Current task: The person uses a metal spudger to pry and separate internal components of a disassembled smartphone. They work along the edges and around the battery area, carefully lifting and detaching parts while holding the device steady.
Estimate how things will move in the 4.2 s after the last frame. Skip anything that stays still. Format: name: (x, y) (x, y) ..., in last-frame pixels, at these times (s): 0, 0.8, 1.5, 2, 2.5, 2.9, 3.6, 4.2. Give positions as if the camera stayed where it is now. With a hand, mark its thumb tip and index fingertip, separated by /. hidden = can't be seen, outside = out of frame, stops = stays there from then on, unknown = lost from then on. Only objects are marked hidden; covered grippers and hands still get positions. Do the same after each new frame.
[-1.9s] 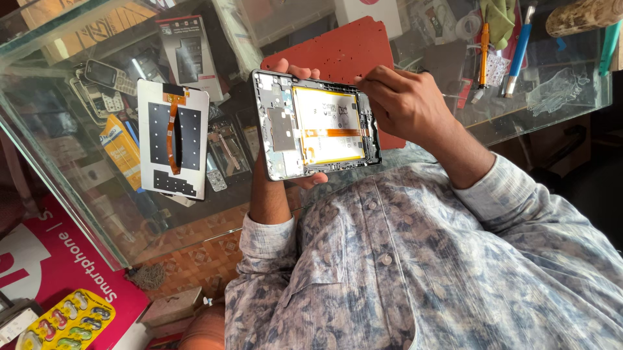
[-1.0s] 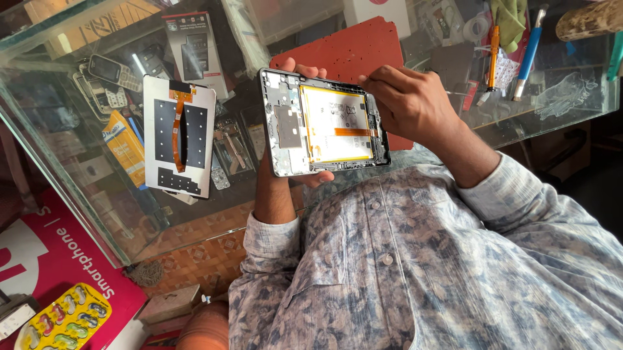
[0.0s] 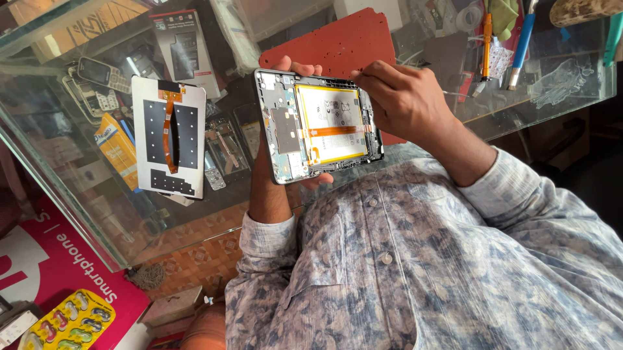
opened smartphone body with exposed battery: (319, 124) (324, 127) (325, 127) (323, 127) (312, 138) (303, 140) stops
thin metal spudger: (407, 87) (392, 80) (388, 76) (385, 75) (373, 76) (366, 77) (368, 84) (365, 77)
left hand: (327, 185)/(286, 70) (332, 177)/(294, 71) (328, 169)/(297, 64) (329, 176)/(293, 70) (322, 200)/(281, 83) (308, 204)/(269, 86) (309, 201)/(271, 88) (309, 198)/(273, 94)
right hand: (375, 91)/(356, 77) (352, 86)/(349, 80) (349, 90)/(349, 80) (346, 95)/(351, 84) (340, 99)/(344, 85) (336, 97)/(337, 88) (329, 105)/(337, 93) (333, 90)/(338, 84)

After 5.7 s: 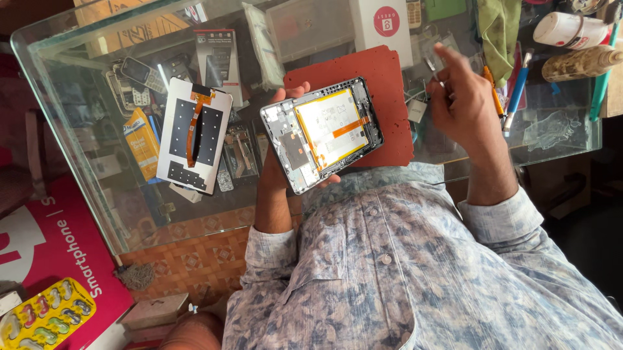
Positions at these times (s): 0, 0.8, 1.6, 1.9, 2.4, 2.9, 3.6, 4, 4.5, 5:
thin metal spudger: (440, 83) (394, 104) (407, 99) (458, 75) (478, 76) stops
stained squeeze bottle with needle tip: (578, 64) (578, 64) (578, 64) (578, 64) (584, 63) (460, 140) (445, 145) (447, 149) (443, 138) (434, 126)
left hand: (333, 190)/(285, 95) (341, 193)/(286, 96) (321, 163)/(297, 89) (275, 99)/(319, 87) (265, 101)/(308, 85) (259, 97)/(309, 82) (265, 92)/(307, 81) (267, 90)/(311, 81) (326, 173)/(282, 88) (316, 170)/(282, 78)
right hand: (441, 85)/(439, 56) (378, 108)/(382, 106) (386, 103)/(396, 94) (451, 101)/(457, 82) (570, 86)/(607, 66) (455, 148)/(459, 120) (439, 154)/(440, 126) (442, 158)/(441, 130) (437, 147)/(440, 120) (426, 134)/(431, 107)

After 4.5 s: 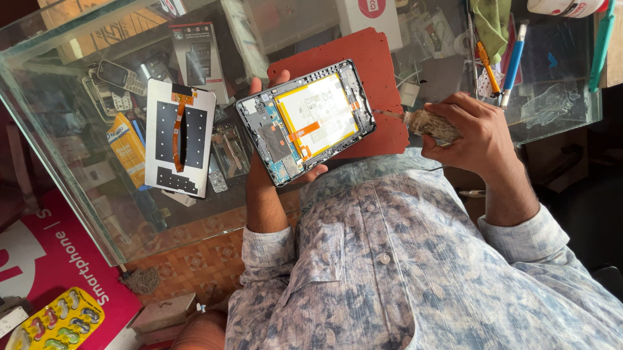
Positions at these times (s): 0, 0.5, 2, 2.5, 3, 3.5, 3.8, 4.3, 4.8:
opened smartphone body with exposed battery: (307, 122) (306, 124) (282, 134) (282, 144) (281, 131) (282, 135) (285, 131) (285, 134) (286, 136)
thin metal spudger: (472, 54) (472, 54) (472, 54) (472, 54) (472, 54) (459, 53) (455, 49) (452, 82) (407, 127)
stained squeeze bottle with needle tip: (435, 125) (424, 113) (540, 51) (514, 49) (581, 57) (570, 62) stops
left hand: (314, 173)/(259, 88) (303, 172)/(259, 77) (325, 182)/(241, 83) (327, 183)/(233, 99) (328, 180)/(237, 86) (331, 176)/(238, 96) (334, 174)/(242, 93) (334, 176)/(241, 95) (334, 170)/(244, 88)
right hand: (429, 136)/(430, 107) (417, 123)/(420, 94) (536, 65)/(552, 63) (502, 72)/(541, 33) (551, 69)/(617, 58) (453, 63)/(466, 65) (459, 59)/(469, 59) (450, 83)/(451, 67) (387, 117)/(381, 111)

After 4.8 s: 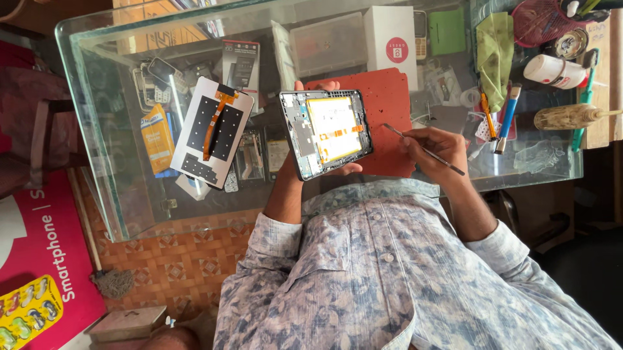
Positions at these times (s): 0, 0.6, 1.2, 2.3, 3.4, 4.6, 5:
thin metal spudger: (424, 150) (419, 171) (406, 174) (411, 168) (402, 157) stops
left hand: (360, 172)/(302, 84) (359, 167)/(307, 87) (359, 163)/(314, 83) (354, 163)/(313, 87) stops
right hand: (408, 139)/(403, 133) (402, 155)/(402, 162) (392, 159)/(393, 156) (396, 150)/(397, 155) (389, 144)/(390, 143) stops

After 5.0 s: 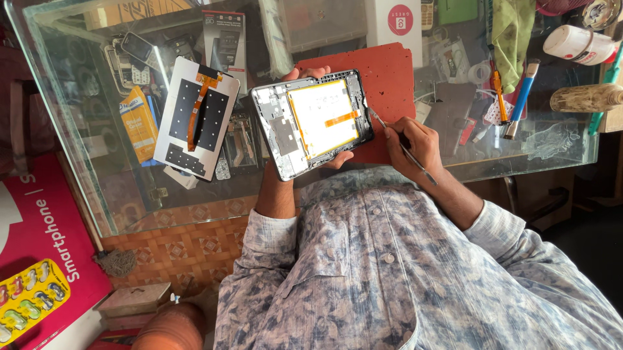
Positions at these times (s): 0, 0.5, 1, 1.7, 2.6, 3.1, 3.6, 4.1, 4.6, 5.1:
opened smartphone body with exposed battery: (312, 123) (316, 123) (320, 122) (325, 128) (321, 120) (323, 126) stops
thin metal spudger: (403, 146) (396, 138) (408, 132) (391, 116) (411, 114) (404, 109) (404, 114) (408, 111) (411, 108) (411, 132)
left hand: (346, 160)/(303, 73) (347, 158)/(305, 72) (353, 159)/(310, 75) (358, 169)/(319, 81) (354, 159)/(311, 71) (354, 164)/(309, 76) stops
right hand: (388, 130)/(391, 130) (383, 123)/(385, 120) (391, 110)/(397, 118) (376, 106)/(380, 104) (392, 97)/(392, 90) (388, 96)/(384, 86) (387, 99)/(381, 86) (387, 94)/(383, 85) (391, 95)/(384, 94) (392, 119)/(386, 113)

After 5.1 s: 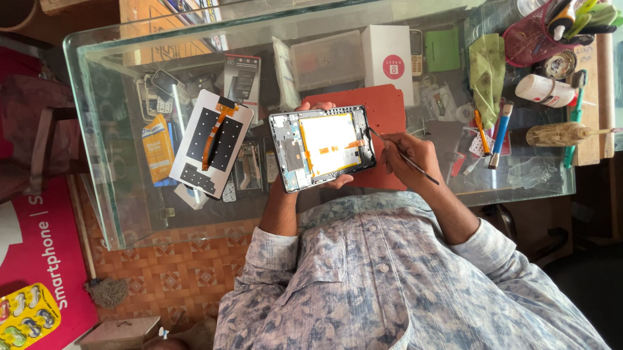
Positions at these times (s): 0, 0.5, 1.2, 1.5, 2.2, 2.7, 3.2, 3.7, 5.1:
thin metal spudger: (404, 157) (407, 165) (409, 167) (411, 172) (405, 164) (408, 160) (414, 183) (414, 191) (395, 165)
right hand: (387, 144)/(381, 139) (391, 153)/(384, 148) (391, 155)/(386, 149) (395, 158)/(388, 156) (390, 149)/(385, 144) (390, 145)/(386, 140) (397, 169)/(390, 164) (396, 175)/(390, 171) (383, 161)/(391, 156)

